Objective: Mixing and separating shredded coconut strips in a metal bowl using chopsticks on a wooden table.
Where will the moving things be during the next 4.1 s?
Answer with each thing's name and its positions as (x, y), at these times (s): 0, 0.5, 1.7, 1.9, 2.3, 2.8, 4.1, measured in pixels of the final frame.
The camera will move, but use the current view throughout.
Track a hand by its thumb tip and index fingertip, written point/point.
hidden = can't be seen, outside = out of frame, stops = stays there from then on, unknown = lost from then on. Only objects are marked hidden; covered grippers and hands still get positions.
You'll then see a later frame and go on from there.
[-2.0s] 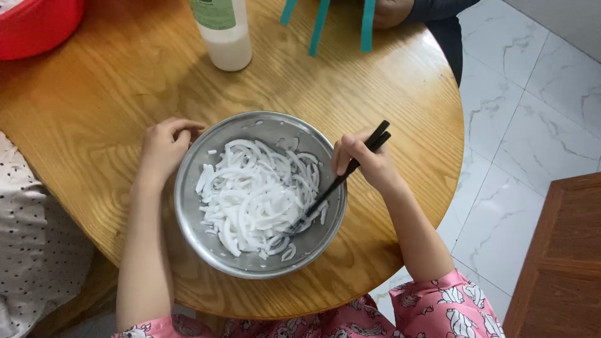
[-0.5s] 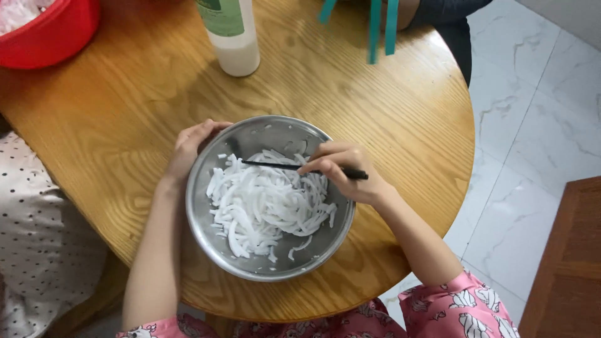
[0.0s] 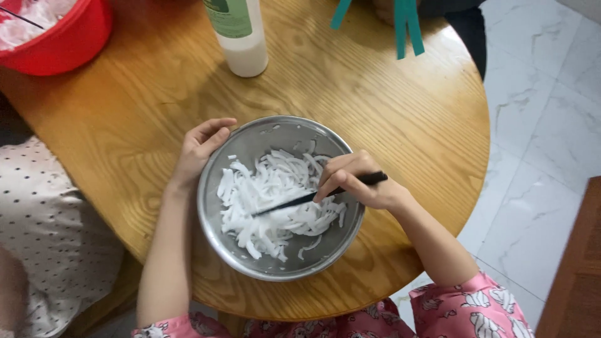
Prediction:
pair of black chopsticks: (320, 194) (364, 184) (325, 176) (323, 173) (341, 153) (347, 137) (295, 196)
right hand: (336, 170)/(312, 203) (394, 126)/(381, 183) (332, 163)/(322, 178) (331, 162)/(322, 173) (379, 122)/(351, 149) (367, 112)/(352, 132) (312, 203)/(305, 207)

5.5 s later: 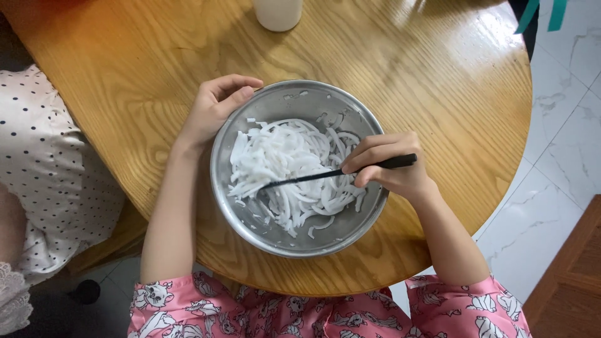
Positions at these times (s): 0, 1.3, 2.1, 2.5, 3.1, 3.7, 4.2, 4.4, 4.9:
pair of black chopsticks: (338, 173) (399, 156) (352, 148) (376, 143) (371, 174) (351, 167) (393, 157) (409, 165) (425, 169)
right hand: (355, 186)/(342, 175) (432, 117)/(405, 159) (360, 175)/(350, 160) (404, 144)/(374, 157) (384, 186)/(364, 183) (353, 194)/(346, 180) (416, 192)/(392, 172) (448, 198)/(408, 183) (489, 150)/(434, 185)

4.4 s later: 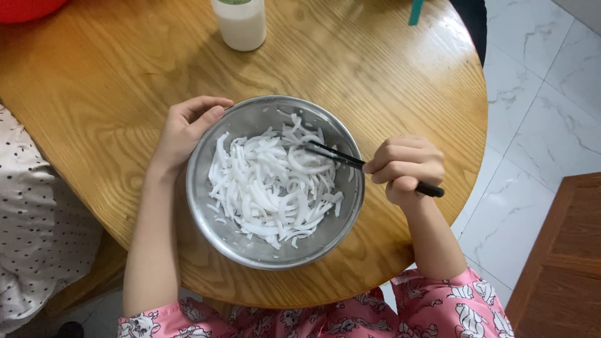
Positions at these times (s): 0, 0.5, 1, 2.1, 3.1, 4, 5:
pair of black chopsticks: (374, 168) (389, 170) (354, 166) (319, 163) (258, 209) (146, 140) (176, 168)
white shredded coconut strips: (272, 184) (277, 186) (276, 192) (282, 189) (286, 185) (276, 188) (287, 187)
left hand: (226, 107)/(234, 100) (227, 108)/(233, 101) (225, 107)/(232, 100) (224, 110)/(232, 104) (280, 223)/(274, 218) (118, 101)/(148, 133) (155, 152)/(175, 187)
right hand: (409, 195)/(377, 185) (439, 147)/(401, 184) (363, 115)/(351, 166) (357, 142)/(340, 172) (325, 177)/(318, 169) (333, 112)/(333, 132) (332, 112)/(335, 134)

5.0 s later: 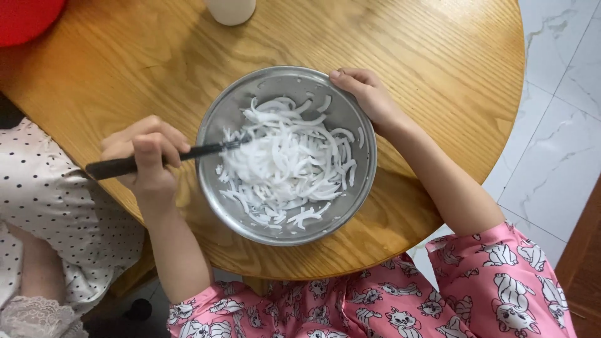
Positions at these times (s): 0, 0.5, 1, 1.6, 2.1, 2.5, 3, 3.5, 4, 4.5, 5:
pair of black chopsticks: (169, 156) (229, 164) (223, 144) (212, 176) (232, 147) (170, 167) (254, 165) (191, 167) (251, 190) (212, 145) (168, 175)
white shredded coconut strips: (285, 161) (295, 170) (291, 162) (295, 165) (292, 162) (286, 163) (294, 168) (290, 169) (297, 168) (289, 166) (291, 164)
left hand: (139, 143)/(175, 175) (249, 167)/(247, 179) (251, 144)/(241, 154) (217, 154)/(219, 193) (253, 144)/(251, 152) (145, 147)/(179, 181) (269, 167)/(258, 180) (185, 155)/(197, 185) (251, 189)/(249, 201) (222, 139)/(234, 146) (161, 150)/(172, 173)

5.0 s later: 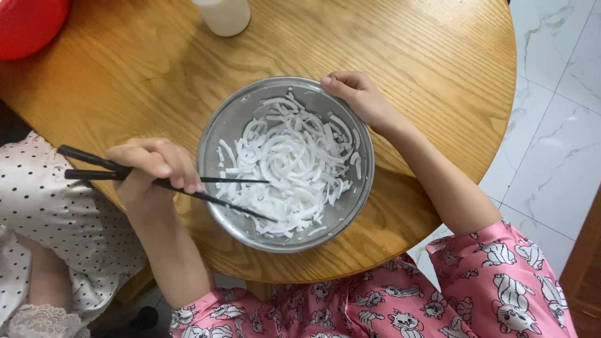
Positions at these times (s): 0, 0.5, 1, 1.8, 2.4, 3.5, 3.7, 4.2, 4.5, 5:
pair of black chopsticks: (167, 181) (218, 168) (214, 152) (197, 151) (184, 165) (234, 162) (224, 159) (210, 154) (212, 182) (186, 200)
left hand: (160, 158)/(171, 179) (245, 167)/(249, 151) (235, 144)/(238, 126) (212, 118)/(224, 150) (199, 128)/(208, 173) (270, 155)/(265, 157) (257, 151)/(254, 153) (247, 138)/(239, 160) (237, 173)/(235, 198) (220, 197)/(213, 219)

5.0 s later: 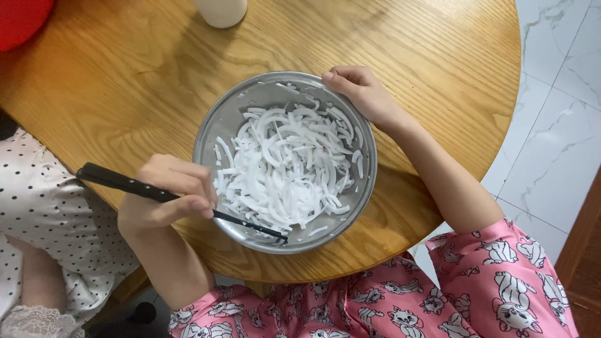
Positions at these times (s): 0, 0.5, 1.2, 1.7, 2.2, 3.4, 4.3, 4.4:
pair of black chopsticks: (182, 204) (223, 154) (199, 138) (202, 160) (213, 184) (171, 165) (225, 153) (211, 157)
left hand: (218, 201)/(211, 223) (261, 149)/(254, 156) (218, 126)/(219, 136) (233, 143)/(229, 170) (244, 177)/(235, 201) (197, 133)/(206, 180) (257, 140)/(252, 151) (235, 137)/(229, 158)

